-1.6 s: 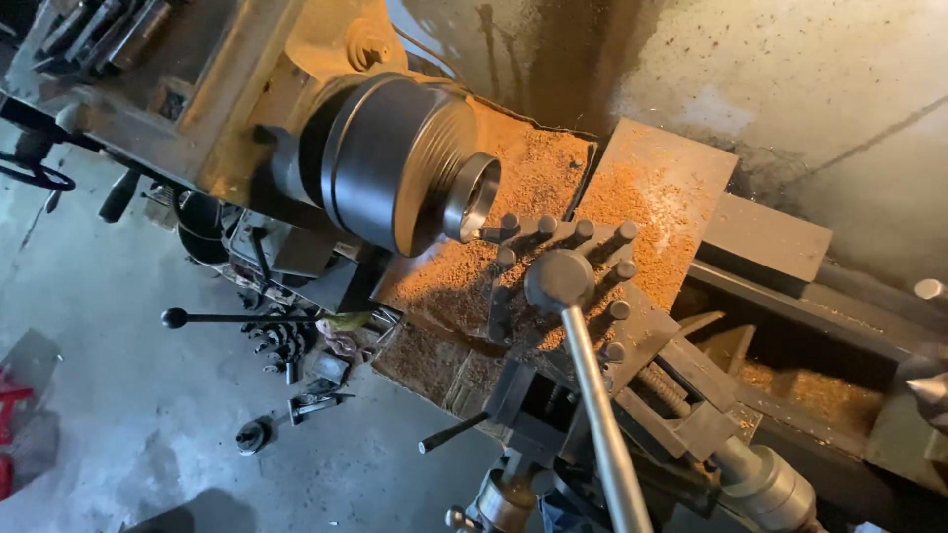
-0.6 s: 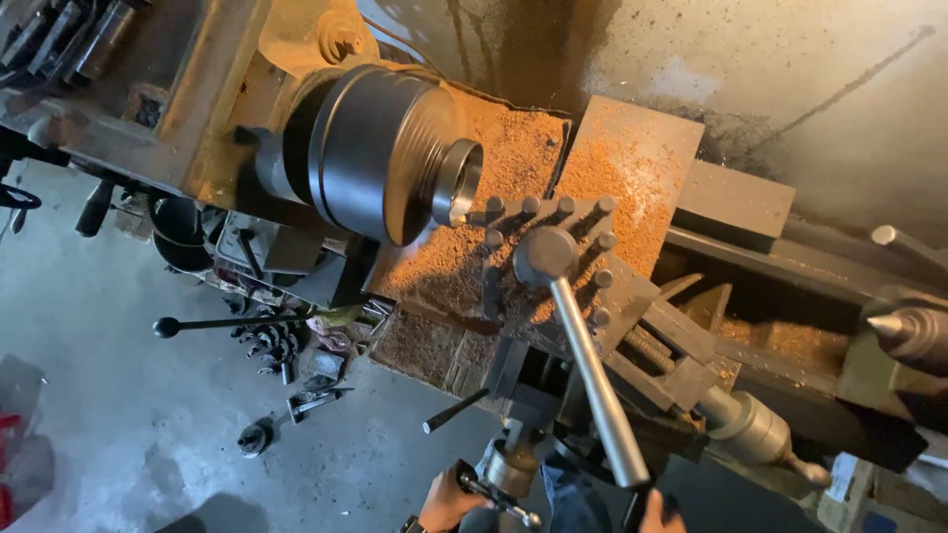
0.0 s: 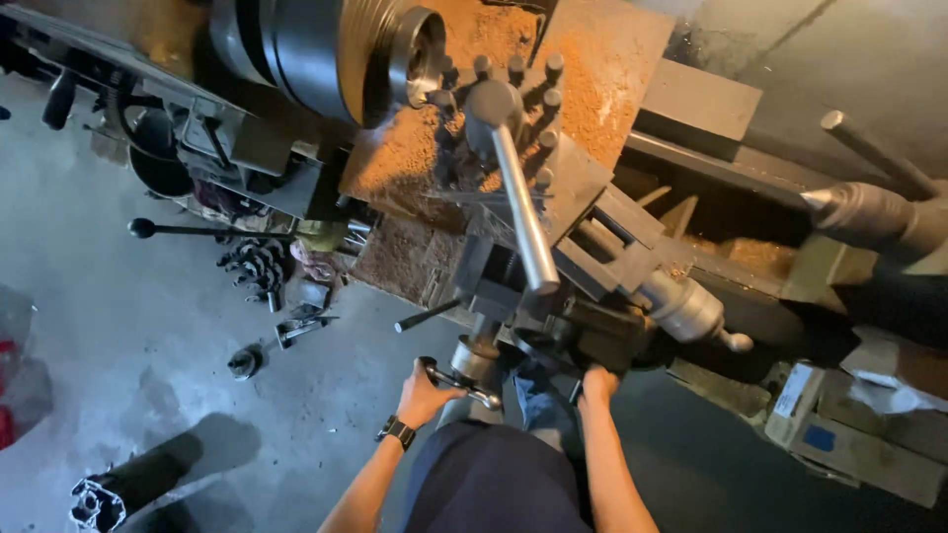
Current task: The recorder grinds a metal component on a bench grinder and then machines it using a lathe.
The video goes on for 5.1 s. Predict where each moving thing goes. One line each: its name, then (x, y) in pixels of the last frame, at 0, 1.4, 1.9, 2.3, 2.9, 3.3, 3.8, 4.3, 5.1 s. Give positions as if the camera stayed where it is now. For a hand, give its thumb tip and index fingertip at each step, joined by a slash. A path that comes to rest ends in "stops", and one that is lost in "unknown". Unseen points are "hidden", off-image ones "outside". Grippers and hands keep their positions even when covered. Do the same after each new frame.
left hand: (463, 391)/(430, 363) (468, 396)/(429, 378) (470, 400)/(429, 381) (532, 395)/(507, 370) (556, 358)/(540, 359) (548, 351)/(530, 353) (543, 354)/(546, 347) (551, 351)/(534, 357) (547, 354)/(538, 355)
right hand: (598, 355)/(605, 351) (601, 355)/(602, 349) (604, 360)/(596, 357) (586, 378)/(588, 369) (571, 375)/(573, 372) (566, 376)/(579, 372) (576, 381)/(584, 369) (570, 377)/(580, 380) (559, 377)/(578, 378)

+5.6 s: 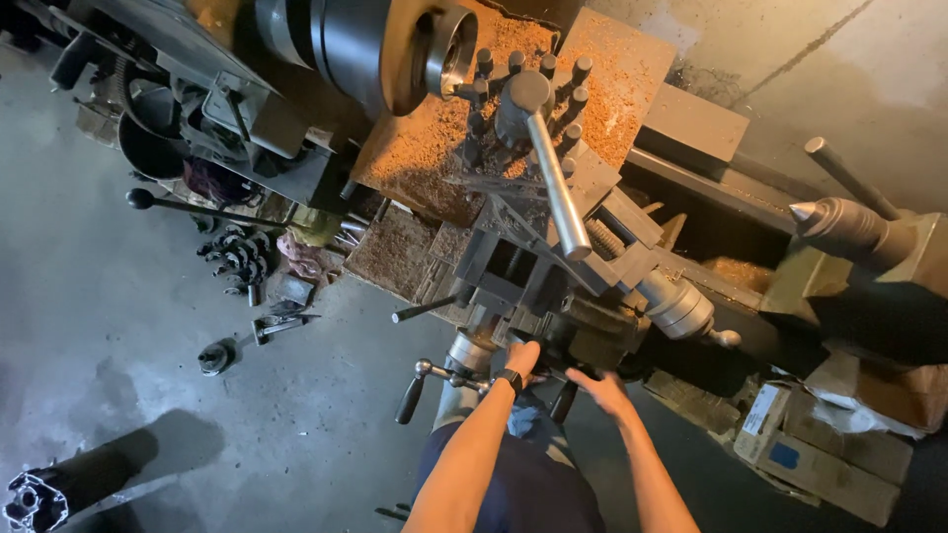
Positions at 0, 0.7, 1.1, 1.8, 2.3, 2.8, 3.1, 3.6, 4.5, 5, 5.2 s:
left hand: (539, 344)/(539, 345) (557, 349)/(530, 355) (545, 352)/(526, 352) (535, 346)/(533, 346) (537, 344)/(520, 349) (542, 347)/(519, 347) (531, 344)/(521, 347) (524, 342)/(522, 347) (548, 347)/(527, 344) (530, 346)/(523, 343) (529, 342)/(520, 347)
right hand: (570, 373)/(575, 365) (561, 365)/(577, 374) (553, 363)/(575, 372) (572, 375)/(589, 369) (563, 368)/(577, 373) (554, 364)/(570, 374) (546, 362)/(574, 375) (569, 373)/(573, 373) (557, 369)/(569, 377) (564, 372)/(574, 370) (568, 375)/(574, 370)

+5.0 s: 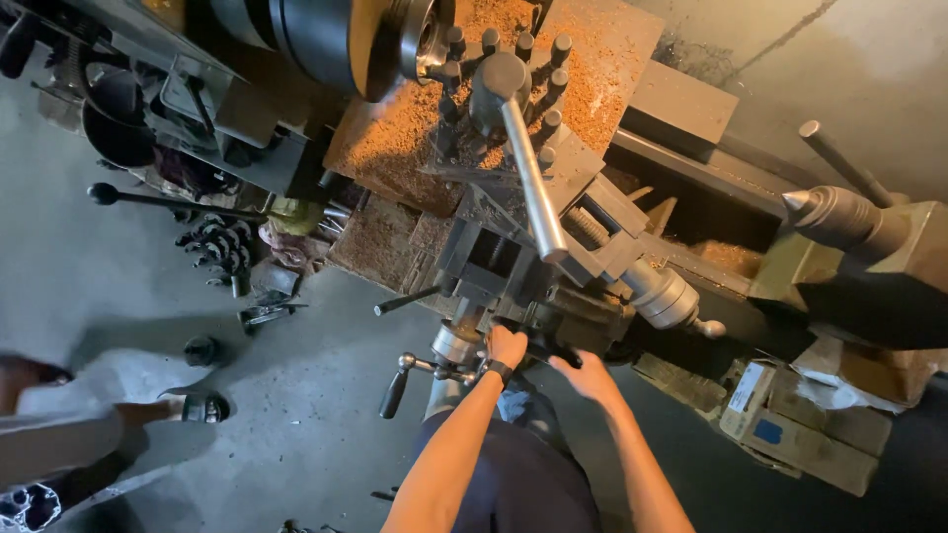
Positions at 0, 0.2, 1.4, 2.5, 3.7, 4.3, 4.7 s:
left hand: (518, 334)/(511, 330) (517, 329)/(508, 334) (531, 340)/(512, 333) (536, 338)/(512, 342) (439, 373)/(412, 347) (432, 369)/(423, 362) (464, 389)/(422, 349)

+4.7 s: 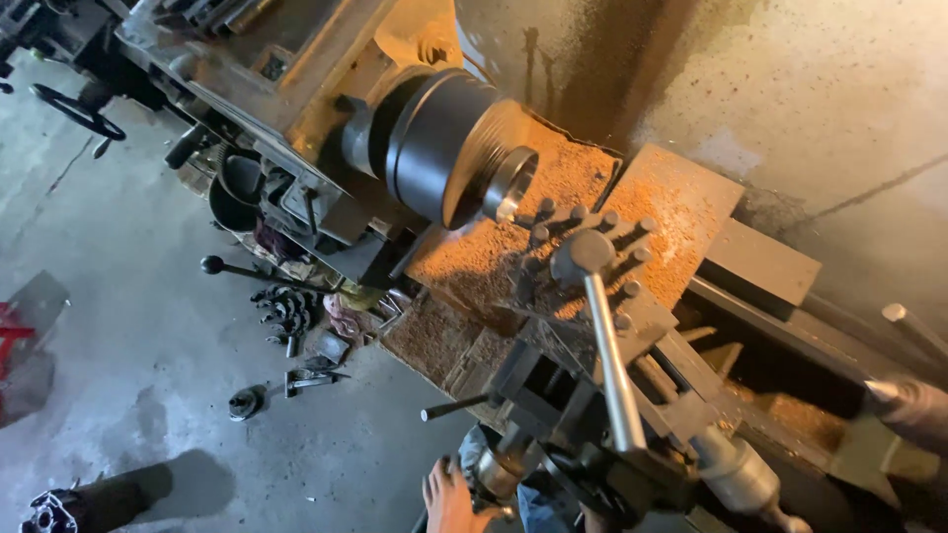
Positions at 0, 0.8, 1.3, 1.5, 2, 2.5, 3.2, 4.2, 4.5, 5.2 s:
left hand: (499, 511)/(462, 455) (567, 465)/(550, 460) (566, 458)/(562, 460) (566, 454)/(559, 453) (568, 458)/(563, 463) (583, 471)/(576, 472) (570, 458)/(571, 452) (584, 470)/(571, 475) (578, 466)/(556, 462) (561, 457)/(561, 457)

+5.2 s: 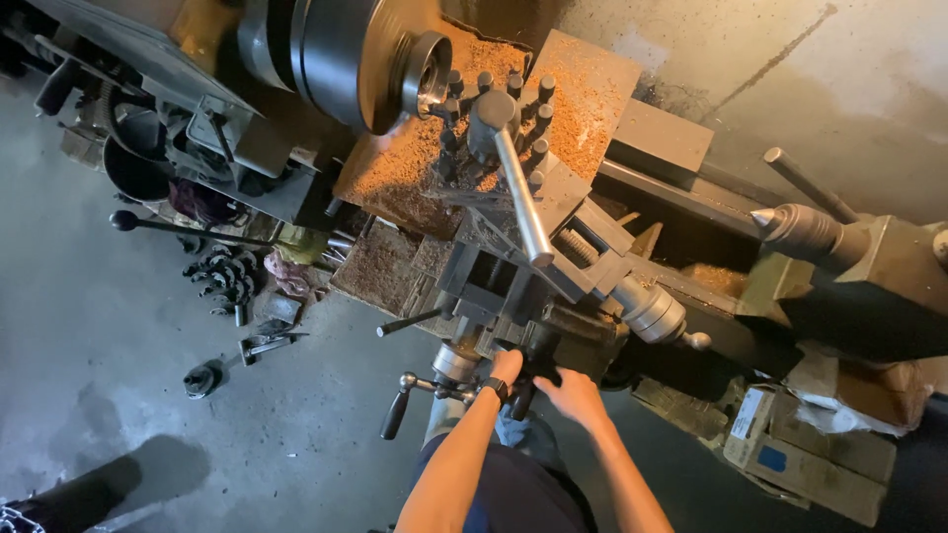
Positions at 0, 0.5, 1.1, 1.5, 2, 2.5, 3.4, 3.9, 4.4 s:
left hand: (518, 353)/(519, 355) (516, 348)/(515, 351) (536, 358)/(503, 351) (541, 360)/(502, 349) (523, 356)/(515, 352) (517, 349)/(512, 351) (538, 361)/(495, 343) (533, 357)/(513, 353) (520, 352)/(514, 352)
right hand: (537, 378)/(554, 374) (554, 383)/(556, 375) (545, 377)/(556, 374) (540, 373)/(559, 380) (531, 372)/(554, 375) (560, 385)/(576, 380) (544, 375)/(569, 391) (536, 371)/(564, 385) (550, 377)/(565, 374)

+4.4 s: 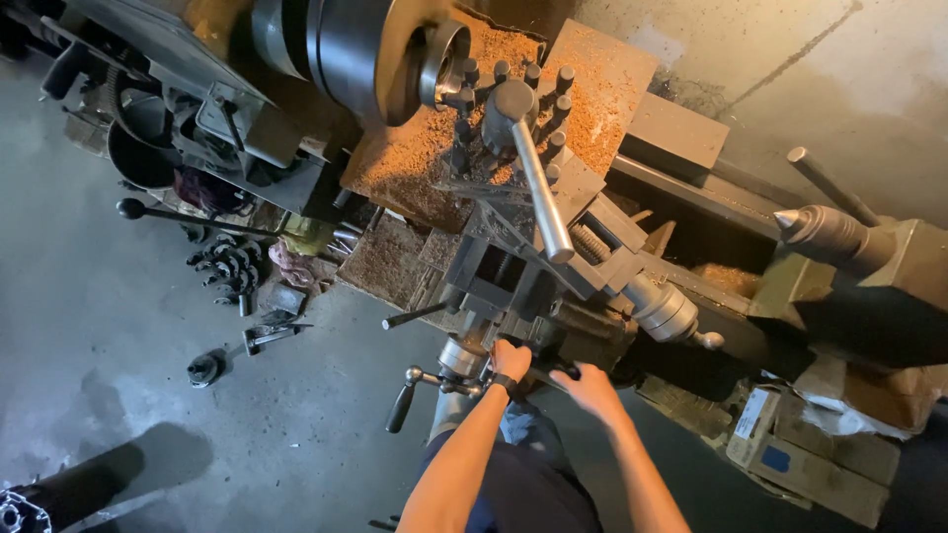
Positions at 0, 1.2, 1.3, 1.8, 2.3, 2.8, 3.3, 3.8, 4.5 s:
left hand: (522, 348)/(516, 348) (546, 355)/(531, 359) (545, 353)/(523, 357) (527, 353)/(522, 351) (523, 350)/(525, 351) (522, 347)/(523, 351) (538, 353)/(522, 356) (530, 353)/(520, 349) (525, 352)/(511, 359)
right hand: (552, 374)/(567, 371) (550, 371)/(556, 376) (548, 370)/(559, 377) (537, 369)/(557, 375) (561, 381)/(568, 371) (555, 375)/(569, 376) (546, 370)/(574, 390) stops

